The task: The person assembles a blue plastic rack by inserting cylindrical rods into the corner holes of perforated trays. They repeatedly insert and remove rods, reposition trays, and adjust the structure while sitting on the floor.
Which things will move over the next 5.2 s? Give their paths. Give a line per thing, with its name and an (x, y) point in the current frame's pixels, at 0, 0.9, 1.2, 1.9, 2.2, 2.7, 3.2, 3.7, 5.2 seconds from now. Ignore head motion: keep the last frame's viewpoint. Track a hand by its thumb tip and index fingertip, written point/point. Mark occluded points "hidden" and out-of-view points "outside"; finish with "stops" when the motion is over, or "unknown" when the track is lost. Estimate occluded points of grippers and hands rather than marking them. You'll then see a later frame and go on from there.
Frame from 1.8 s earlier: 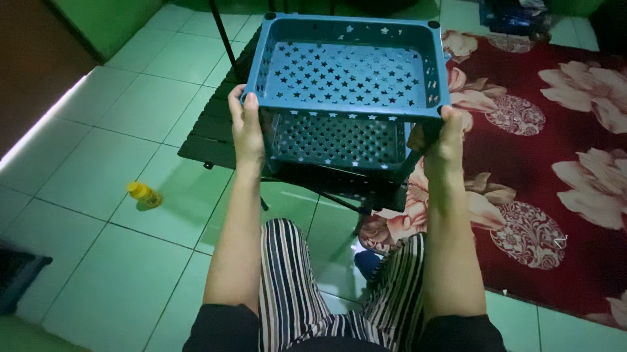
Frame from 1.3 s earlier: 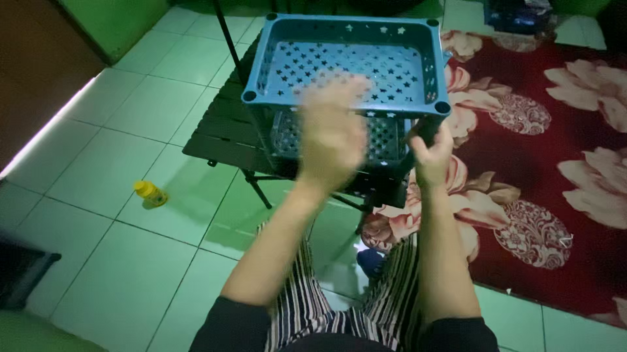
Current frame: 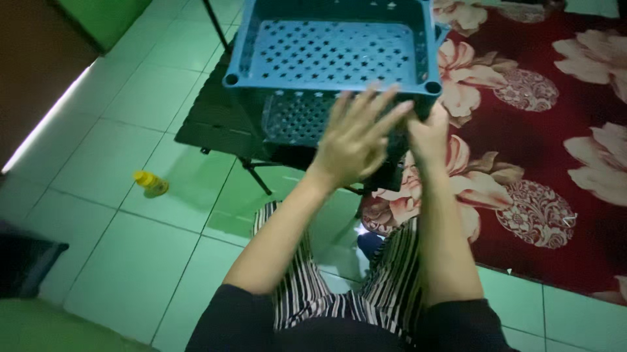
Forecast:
blue two-tier plastic rack: (331, 78) (347, 63) (343, 87) (316, 106) (309, 114) (333, 100) (365, 83) (341, 74) (327, 63)
left hand: (382, 133)/(402, 102) (282, 128)/(283, 120) (275, 137)/(284, 135) (328, 192)/(314, 180) (333, 198)/(329, 189) (318, 264)/(325, 248) (264, 142)/(265, 127) (277, 138)/(262, 113) (411, 89)/(432, 69)
right hand: (408, 106)/(407, 98) (416, 118)/(417, 116) (428, 98)/(427, 95) (355, 208)/(366, 198) (355, 193)/(355, 188) (418, 144)/(419, 140) (429, 82)/(432, 80) (409, 85)/(414, 81) (409, 92)/(418, 77)

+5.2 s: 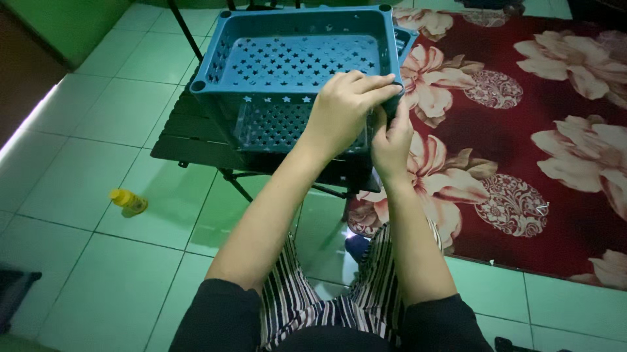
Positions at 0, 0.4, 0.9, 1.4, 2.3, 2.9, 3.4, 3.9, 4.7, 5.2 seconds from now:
blue two-tier plastic rack: (299, 86) (295, 87) (291, 86) (294, 86) (298, 101) (302, 96) (310, 93) (299, 92) (287, 94) (285, 91)
left hand: (378, 105)/(395, 86) (382, 107)/(399, 80) (387, 131)/(397, 89) (386, 129)/(398, 86) (240, 124)/(212, 105) (239, 117)/(239, 114) (235, 117)/(233, 107) (294, 131)/(257, 98) (375, 132)/(381, 95) (381, 135)/(386, 99)
right hand: (379, 107)/(385, 92) (371, 110)/(390, 88) (371, 110)/(372, 112) (374, 111)/(372, 113) (241, 104)/(227, 86) (223, 103)/(202, 95) (227, 108)/(205, 93) (375, 150)/(394, 133) (369, 120)/(368, 120) (365, 121)/(363, 123)

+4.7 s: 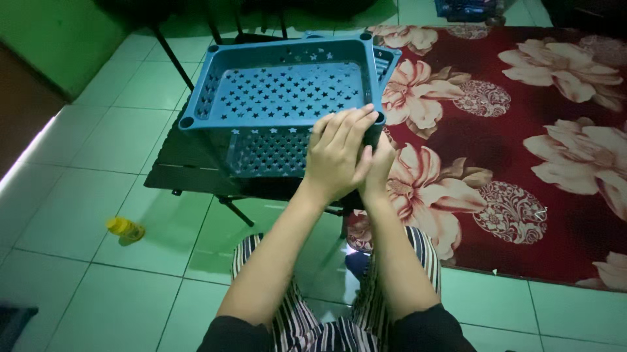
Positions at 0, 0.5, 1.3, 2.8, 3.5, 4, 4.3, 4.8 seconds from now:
blue two-tier plastic rack: (284, 112) (282, 109) (283, 109) (296, 118) (295, 114) (298, 112) stops
left hand: (370, 146)/(374, 111) (375, 148)/(378, 114) (373, 160)/(379, 115) (197, 122)/(225, 112) (197, 128)/(224, 115) (204, 130)/(232, 149) (207, 132)/(237, 146) (209, 134)/(233, 148)
right hand: (363, 133)/(362, 133) (359, 135)/(358, 137) (355, 135)/(356, 137) (374, 132)/(377, 138) (416, 113)/(381, 127) (408, 102)/(389, 120) (409, 103)/(390, 124) (408, 104)/(385, 118)

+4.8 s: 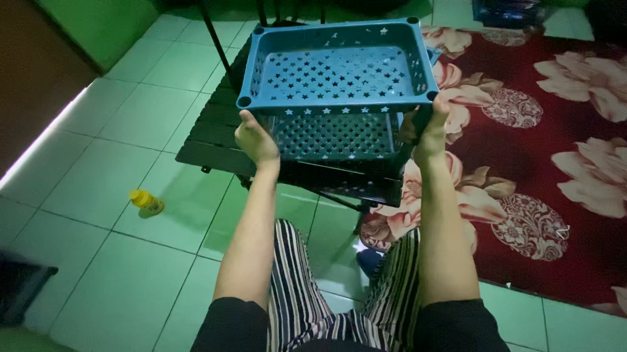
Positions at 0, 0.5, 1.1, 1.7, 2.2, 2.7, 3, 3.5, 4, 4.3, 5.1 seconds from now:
blue two-tier plastic rack: (335, 98) (335, 100) (333, 97) (338, 103) (350, 99) (345, 101) (344, 93) stops
blue perforated plastic tray: (431, 55) (431, 55) (426, 60) (402, 43) (501, 103) (475, 191) (459, 251) (255, 239) (178, 195) (194, 165) (191, 151)
blue cylindrical plastic rod: hidden hidden hidden hidden (506, 123) (506, 123) (506, 123) (506, 123) (506, 123) (506, 123) (246, 122)
left hand: (242, 115)/(262, 133) (243, 116)/(260, 133) (283, 165)/(264, 141) (283, 171)/(271, 158) (296, 158)/(279, 140) (292, 158)/(264, 136) (283, 194)/(268, 180) (177, 258)/(199, 244) (158, 257)/(159, 237) (214, 215)/(210, 204) (210, 197)/(198, 185)
right hand: (444, 101)/(417, 115) (451, 103)/(414, 116) (430, 90)/(423, 98) (431, 84)/(429, 91) (543, 150)/(539, 154) unknown

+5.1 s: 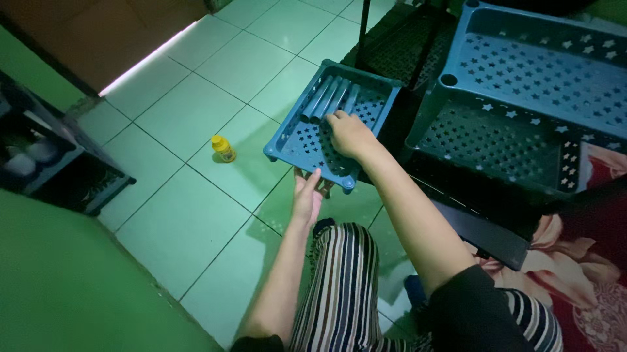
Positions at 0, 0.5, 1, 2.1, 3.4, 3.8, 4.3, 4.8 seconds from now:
blue cylindrical plastic rod: (349, 104) (353, 124) (440, 185) (530, 232) outside outside outside outside
left hand: (317, 171)/(304, 155) (307, 169)/(299, 153) (314, 175)/(284, 173) (501, 143)/(538, 85) (500, 154)/(529, 100) stops
right hand: (338, 136)/(328, 118) (364, 140)/(360, 129) (488, 228)/(491, 216) (558, 240)/(563, 237) outside outside outside outside

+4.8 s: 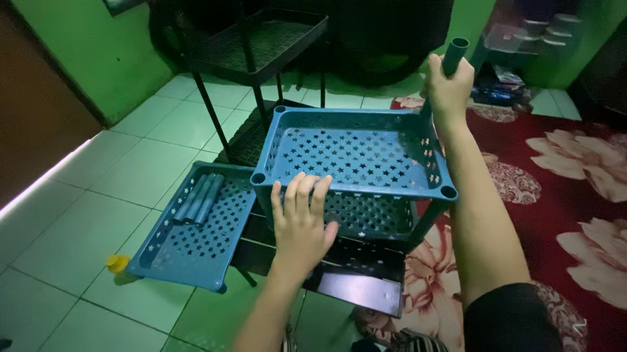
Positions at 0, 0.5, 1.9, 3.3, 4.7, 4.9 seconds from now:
blue cylindrical plastic rod: (442, 78) (444, 77) (443, 77) (422, 123) (422, 123) hidden
blue cylindrical plastic rod: (210, 199) (210, 199) (210, 199) (210, 199) (212, 232) (271, 264)
left hand: (335, 222)/(327, 178) (335, 221)/(328, 179) (332, 225)/(328, 180) (212, 257)/(171, 232) (207, 263)/(199, 251) (249, 303)/(250, 285)
right hand: (432, 55)/(436, 67) (431, 57)/(434, 65) (426, 65)/(430, 76) (341, 253)/(342, 261) (336, 255)/(335, 264) (335, 275)/(332, 266)

